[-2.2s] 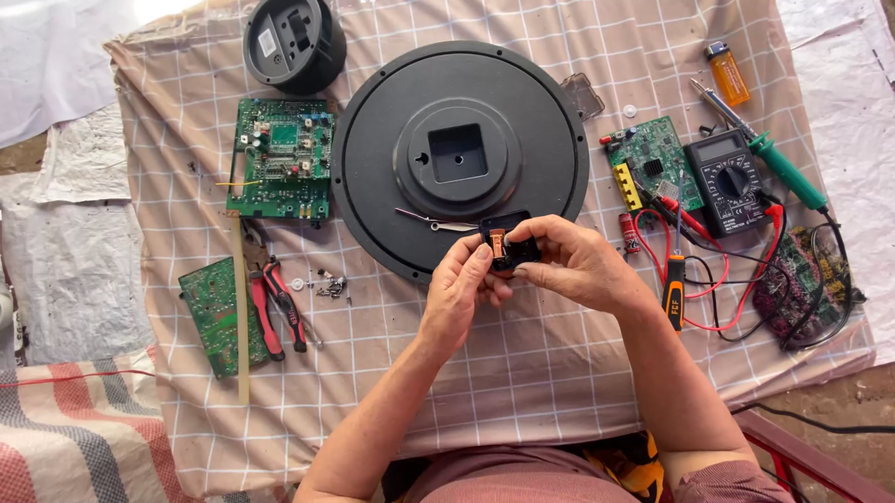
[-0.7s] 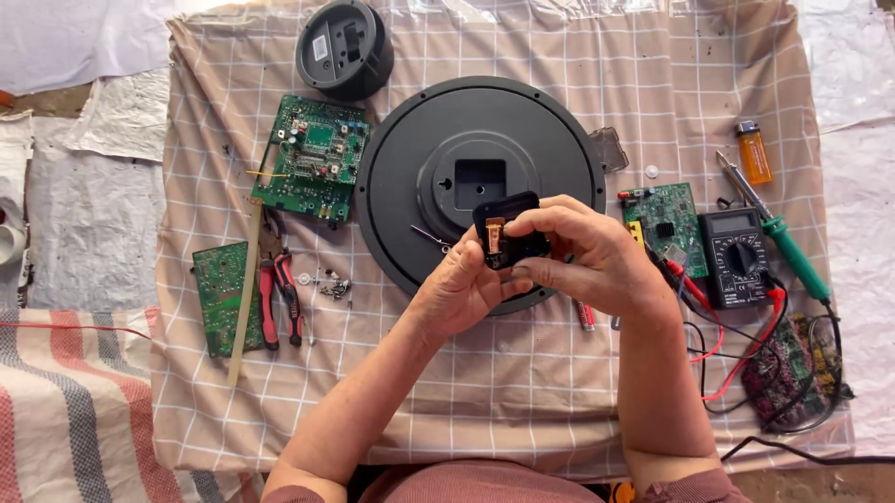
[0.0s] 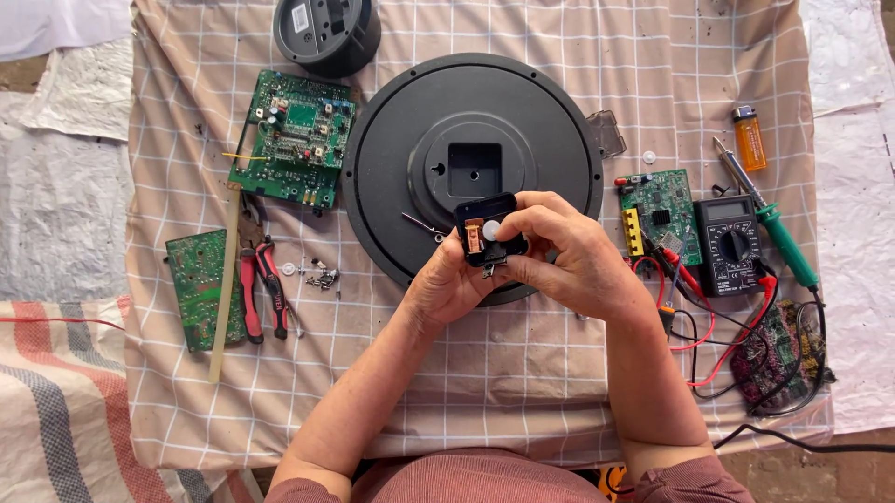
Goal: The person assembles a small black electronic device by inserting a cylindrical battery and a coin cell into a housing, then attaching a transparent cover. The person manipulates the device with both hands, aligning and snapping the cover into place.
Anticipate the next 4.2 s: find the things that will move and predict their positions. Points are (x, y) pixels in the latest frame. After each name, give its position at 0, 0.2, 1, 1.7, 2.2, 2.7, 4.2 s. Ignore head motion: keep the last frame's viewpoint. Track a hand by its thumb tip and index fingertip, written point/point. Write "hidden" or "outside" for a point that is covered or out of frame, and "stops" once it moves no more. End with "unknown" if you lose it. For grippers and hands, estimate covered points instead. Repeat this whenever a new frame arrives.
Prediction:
black clock movement housing: (491, 229) (489, 225) (477, 238) (466, 230) (470, 229) (495, 235) (492, 236)
copper coil assembly: (474, 236) (472, 231) (464, 247) (447, 231) (451, 229) (475, 235) (498, 227)
small black plastic bracket: (496, 253) (489, 248) (495, 253) (529, 226) (524, 218) hidden hidden
left hand: (456, 240)/(487, 212) (457, 237)/(484, 215) (440, 247)/(497, 209) (424, 220)/(498, 202) (430, 214)/(507, 205) (454, 218)/(509, 224) (455, 216)/(513, 218)
right hand: (499, 266)/(505, 236) (504, 256)/(504, 235) (498, 243)/(497, 246) (546, 218)/(542, 216) (531, 210)/(532, 201) (506, 244)/(505, 222) (498, 240)/(503, 216)

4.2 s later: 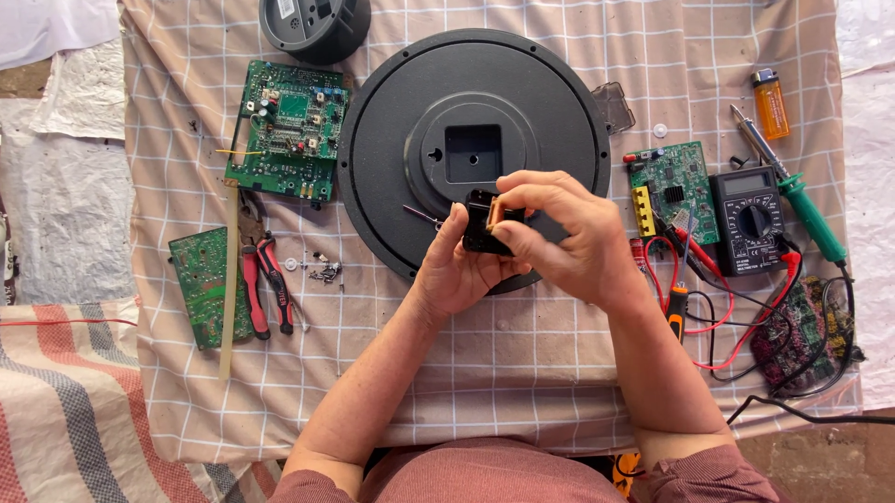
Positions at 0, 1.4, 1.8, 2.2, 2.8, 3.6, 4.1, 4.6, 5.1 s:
black clock movement housing: (491, 224) (493, 227) (494, 226) (493, 226) (496, 226) (487, 223) (474, 217) (478, 219) (483, 222)
copper coil assembly: (495, 214) hidden hidden hidden hidden hidden (543, 200) (538, 195) (539, 192)
left hand: (453, 204)/(514, 203) (458, 213)/(513, 216) (461, 214)/(515, 213) (456, 214)/(512, 214) (461, 223)/(506, 219) (440, 209)/(510, 214) (425, 207)/(508, 190) (431, 207)/(512, 191) (440, 208)/(519, 194)
right hand: (495, 228)/(501, 203) (504, 229)/(504, 218) (500, 233)/(504, 218) (504, 231)/(501, 220) (508, 231)/(501, 227) (515, 222)/(509, 209) (551, 221)/(547, 192) (538, 214)/(544, 188) (542, 209)/(542, 177)

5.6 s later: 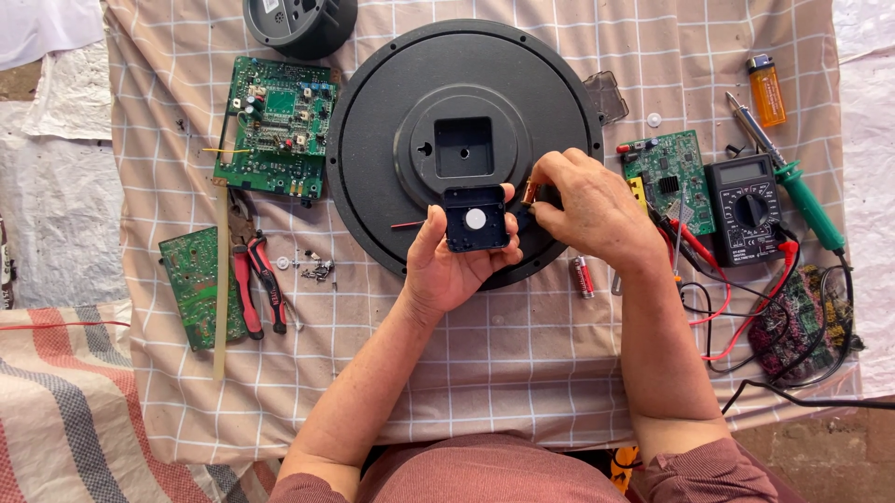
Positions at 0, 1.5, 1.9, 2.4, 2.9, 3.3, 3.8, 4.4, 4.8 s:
black clock movement housing: (474, 218) (503, 234) (505, 234) (504, 235) (505, 235) (501, 231) (497, 231) (488, 226) (469, 215)
copper coil assembly: (530, 193) (495, 234) (499, 236) (499, 241) (499, 240) (494, 236) (486, 234) (469, 232) (449, 221)
left hand: (430, 206)/(509, 189) (476, 220)/(519, 213) (477, 222)/(516, 216) (479, 226)/(512, 221) (475, 228)/(511, 223) (467, 218)/(506, 220) (461, 221)/(507, 214) (442, 212)/(517, 217) (422, 195)/(510, 194)
right hand: (533, 211)/(538, 183) (513, 247)/(504, 221) (512, 249)/(505, 222) (511, 252)/(504, 225) (511, 251)/(506, 224) (505, 246)/(494, 220) (503, 241)/(501, 232) (532, 222)/(525, 201) (540, 212)/(541, 204)

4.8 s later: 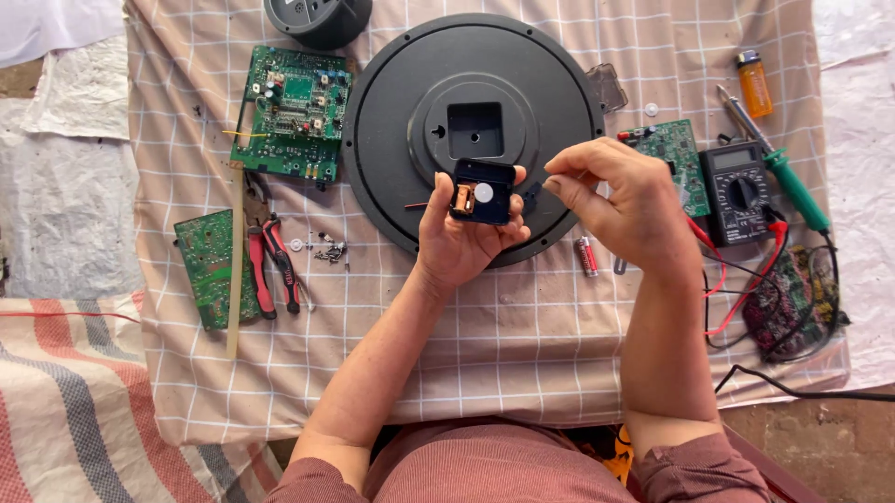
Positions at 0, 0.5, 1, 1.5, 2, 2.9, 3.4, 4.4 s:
left hand: (437, 173)/(519, 171) (439, 173)/(510, 196) (430, 173)/(496, 209) (431, 178)/(484, 198) (427, 177)/(502, 174) (424, 176)/(504, 168) stops
right hand: (551, 181)/(552, 172) (475, 258)/(484, 224) (469, 252)/(480, 218) (460, 244)/(467, 213) (532, 212)/(533, 200) (520, 215)/(530, 186) (520, 224)/(529, 206) (535, 188)/(544, 171)

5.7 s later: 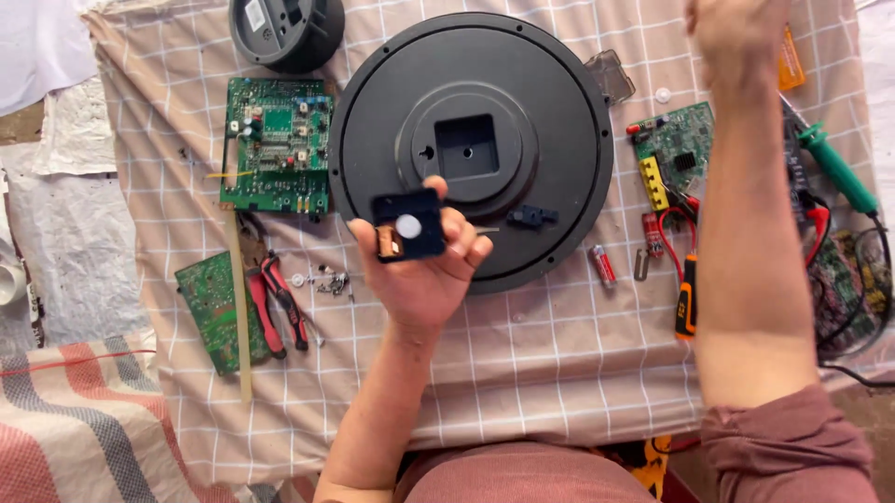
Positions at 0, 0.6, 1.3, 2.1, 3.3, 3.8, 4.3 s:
black clock movement housing: (408, 225) (458, 291) (452, 294) (455, 284) (470, 287) stops
copper coil assembly: (387, 240) (440, 300) (434, 302) (438, 293) (454, 296) stops
small black plastic bracket: (531, 217) (531, 215) (531, 214) (537, 288) (487, 292) (489, 289) (495, 286)
long thin clock hand: hidden (460, 203) (434, 216) stops
left hand: (354, 225)/(442, 178) (412, 282)/(481, 262) (410, 281)/(473, 279) (412, 275)/(479, 266) (437, 275)/(480, 275) (435, 270)/(479, 283) (439, 270)/(482, 285)

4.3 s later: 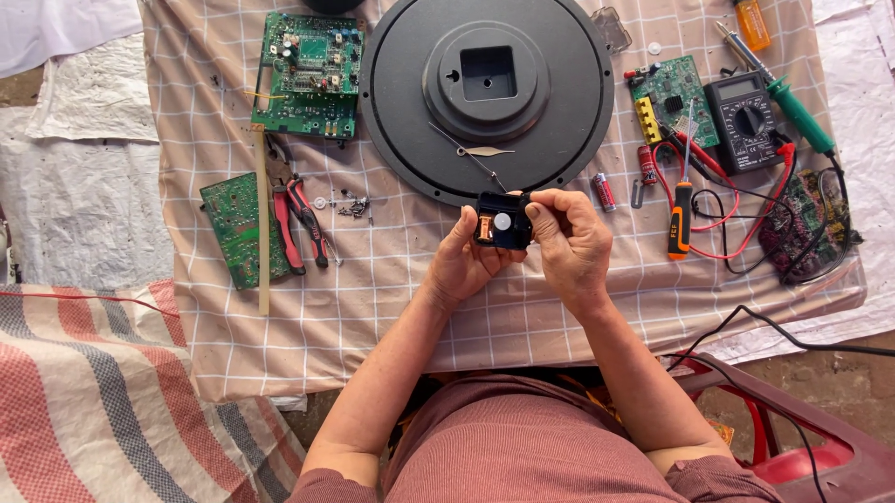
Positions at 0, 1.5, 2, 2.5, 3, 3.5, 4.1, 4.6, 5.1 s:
small black plastic bracket: (524, 214) (541, 221) (514, 226) (508, 229) (506, 231) (505, 231) (537, 215) (550, 216) (545, 209)
left hand: (468, 199)/(510, 214) (471, 215)/(512, 188) (470, 212)/(503, 196) (466, 207)/(503, 197) (465, 205)/(506, 205) (463, 202)/(508, 199) (462, 206)/(512, 190) stops
right hand: (532, 204)/(536, 198) (551, 217)/(547, 198) (529, 228)/(528, 213) (519, 233)/(515, 221) (517, 233)/(509, 225) (507, 243)/(509, 228) (542, 228)/(550, 217) (567, 223)/(568, 214) (564, 214)/(565, 207)

